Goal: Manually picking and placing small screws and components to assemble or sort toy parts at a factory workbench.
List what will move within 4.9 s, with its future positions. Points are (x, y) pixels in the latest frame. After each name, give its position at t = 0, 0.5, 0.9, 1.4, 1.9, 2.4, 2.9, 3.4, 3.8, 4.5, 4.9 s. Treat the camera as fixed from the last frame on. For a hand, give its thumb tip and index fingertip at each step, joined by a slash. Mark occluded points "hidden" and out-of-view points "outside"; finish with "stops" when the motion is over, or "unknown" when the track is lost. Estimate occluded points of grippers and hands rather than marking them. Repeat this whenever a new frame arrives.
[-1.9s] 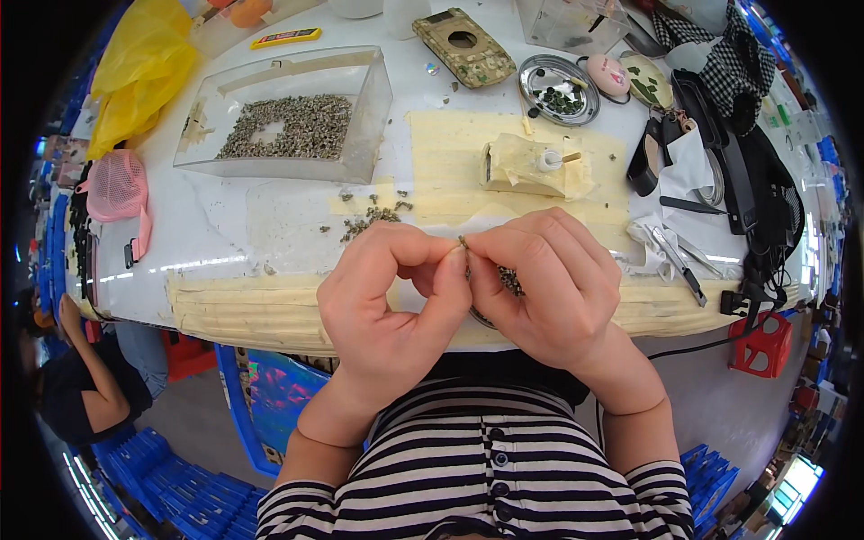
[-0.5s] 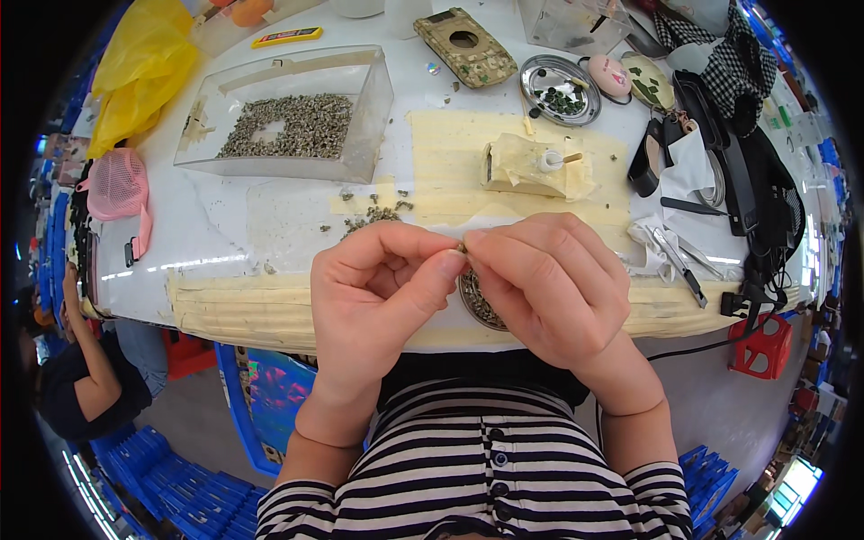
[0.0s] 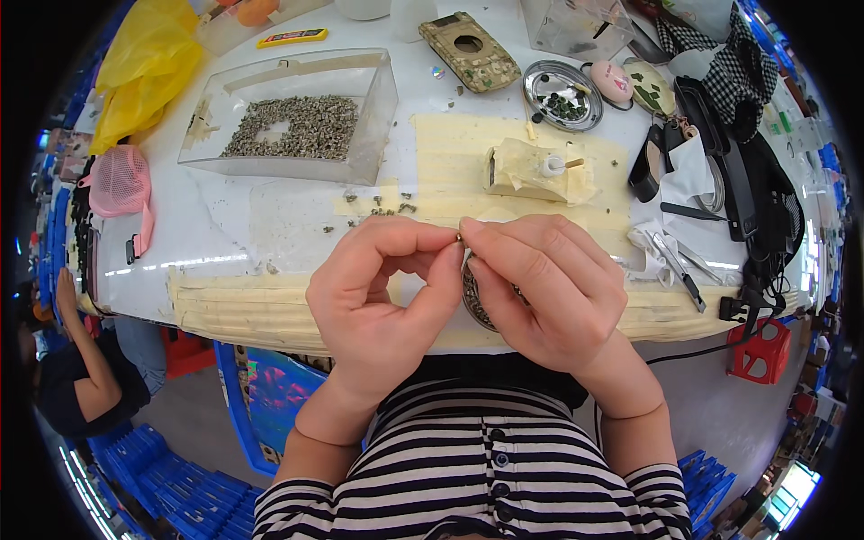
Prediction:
tiny olive toy part: (459, 238) (478, 241) (472, 234) (470, 240) (465, 246) (469, 248) (468, 249) (462, 258) (472, 243) stops
left hand: (453, 256)/(445, 234) (464, 261)/(461, 236) (459, 259)/(462, 236) (460, 260)/(455, 236) (457, 261)/(457, 240) (454, 263)/(454, 239) (455, 267)/(458, 248) (450, 269)/(450, 253) (457, 255)/(453, 243) (457, 256)/(450, 246) (458, 261)/(451, 252)
right hand: (484, 256)/(479, 224) (491, 252)/(497, 223) (493, 256)/(492, 222) (491, 256)/(493, 229) (489, 257)/(487, 232) (488, 257)/(489, 234) (489, 264)/(483, 237) (488, 266)/(479, 239) (487, 248)/(491, 233) (490, 251)/(489, 230) (489, 250)/(491, 237)

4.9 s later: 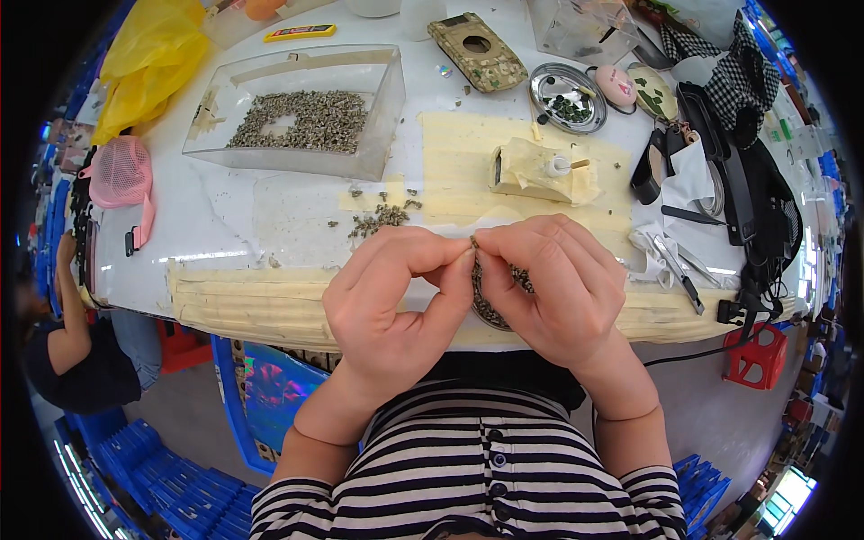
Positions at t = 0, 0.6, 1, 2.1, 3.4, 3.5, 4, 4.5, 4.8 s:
tiny olive toy part: (474, 242) (470, 246) (476, 255) (464, 250) (455, 248) (455, 249) (462, 246) stops
left hand: (463, 258)/(456, 248) (459, 262)/(454, 259) (469, 272)/(460, 270) (461, 264)/(455, 260) (449, 260)/(443, 262) (448, 258)/(442, 265) (453, 256)/(447, 265) (453, 258)/(449, 259) (455, 257)/(445, 254)
right hand: (493, 248)/(496, 234) (490, 254)/(495, 243) (489, 259)/(496, 256) (486, 260)/(485, 246) (481, 265)/(479, 247) (481, 266)/(479, 243) (487, 262)/(486, 243) (486, 254)/(482, 237) (482, 253)/(481, 238)

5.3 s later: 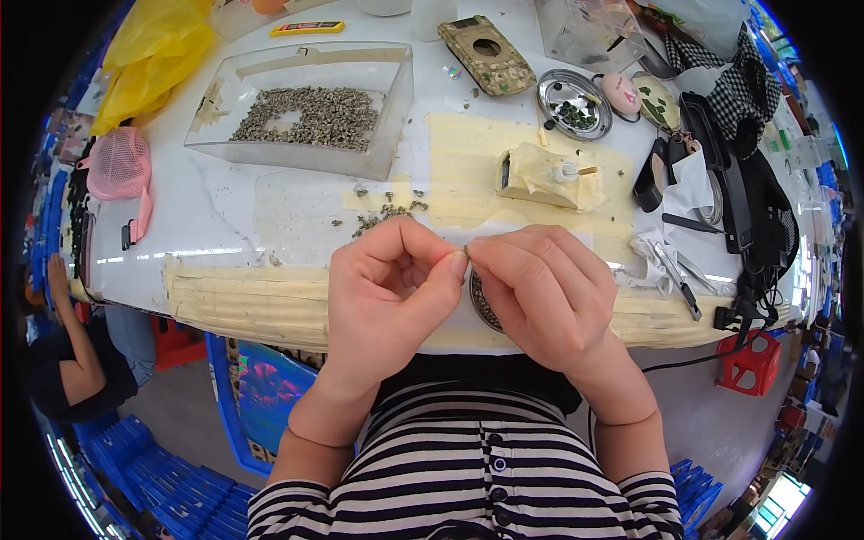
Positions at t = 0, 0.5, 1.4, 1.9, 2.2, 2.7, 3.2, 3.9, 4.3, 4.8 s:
left hand: (462, 264)/(453, 266) (457, 264)/(451, 268) (455, 264)/(458, 256) (461, 268)/(456, 271) (459, 269)/(456, 271) (450, 266)/(434, 283) (456, 257)/(451, 265) (454, 255)/(454, 257) (451, 265)/(446, 273) (450, 259)/(454, 248)

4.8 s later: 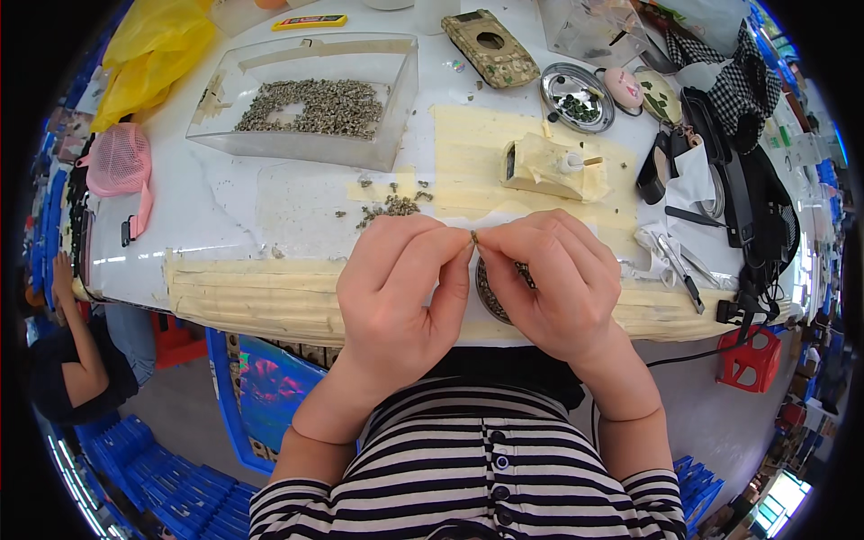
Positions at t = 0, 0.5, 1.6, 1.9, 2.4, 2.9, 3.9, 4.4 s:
left hand: (455, 249)/(460, 237) (463, 253)/(465, 245) (454, 256)/(451, 262) (452, 252)/(459, 241) (457, 266)/(464, 234) (452, 263)/(463, 243) (457, 261)/(463, 243) (457, 261)/(452, 257)

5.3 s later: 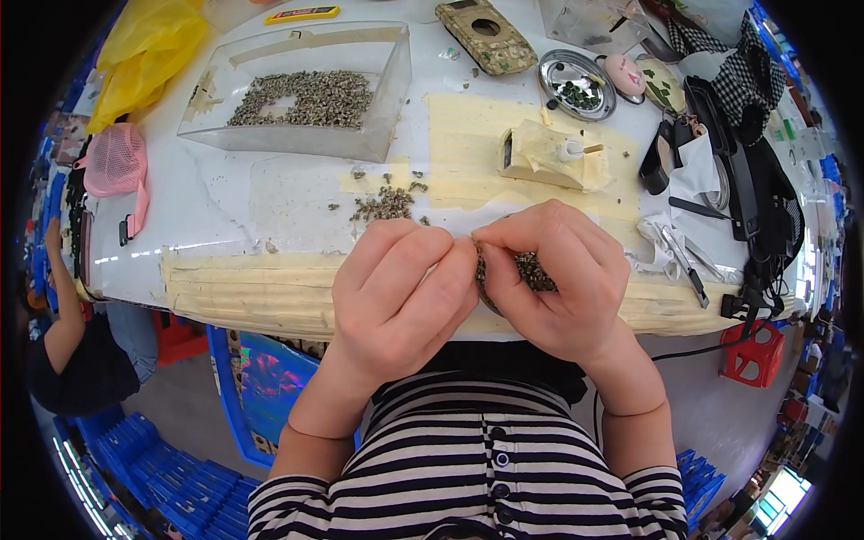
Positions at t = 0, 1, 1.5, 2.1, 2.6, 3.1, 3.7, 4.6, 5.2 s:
tiny olive toy part: (474, 240) (461, 236) (466, 238) (457, 242) (468, 245) (474, 250) (479, 255) (483, 255) (471, 260)
left hand: (458, 257)/(464, 244) (450, 248)/(444, 250) (454, 253)/(454, 248) (446, 252)/(438, 257) (453, 255)/(449, 257) (429, 266)/(430, 256) outside (400, 418)/(381, 410) (452, 257)/(457, 246)
right hand: (487, 246)/(492, 237) (486, 248)/(484, 230) (482, 248)/(487, 239) (480, 251)/(478, 233) (487, 248)/(485, 234) (485, 267)/(486, 259) (498, 260)/(496, 255) (500, 259)/(502, 256) (479, 273)/(484, 265)

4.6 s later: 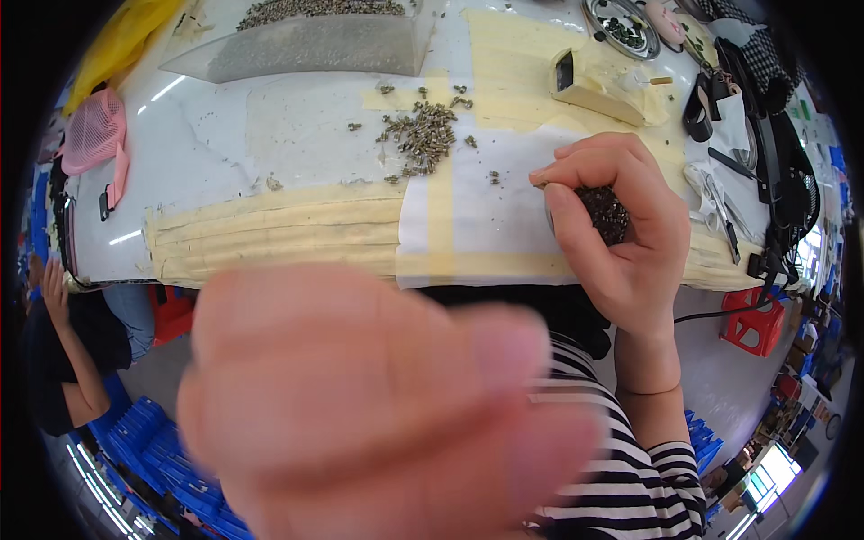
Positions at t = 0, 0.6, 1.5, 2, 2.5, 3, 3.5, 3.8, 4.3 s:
tiny olive toy part: (539, 186) (534, 189) hidden hidden (551, 176) (568, 219) (572, 216) (568, 219) (558, 232)
silver utility knife: (724, 219) (724, 219) (724, 219) (714, 210) (754, 238) (584, 292) (586, 284) (594, 285) (606, 233)
left hand: (499, 398)/(499, 396) (509, 186)/(522, 169) (458, 174)/(466, 161) (479, 181)/(493, 178) (497, 158)/(530, 156) (541, 189)/(561, 199) (551, 204)/(574, 197) (540, 204)/(562, 199) (545, 226)/(548, 223)
right hand: (558, 192)/(562, 188) (543, 204)/(547, 195) (665, 204)/(676, 200) (714, 213)/(721, 199) (724, 220)/(740, 212) (586, 247)/(607, 215) (585, 234)/(602, 205) (588, 245)/(605, 207) (556, 253)/(628, 232)

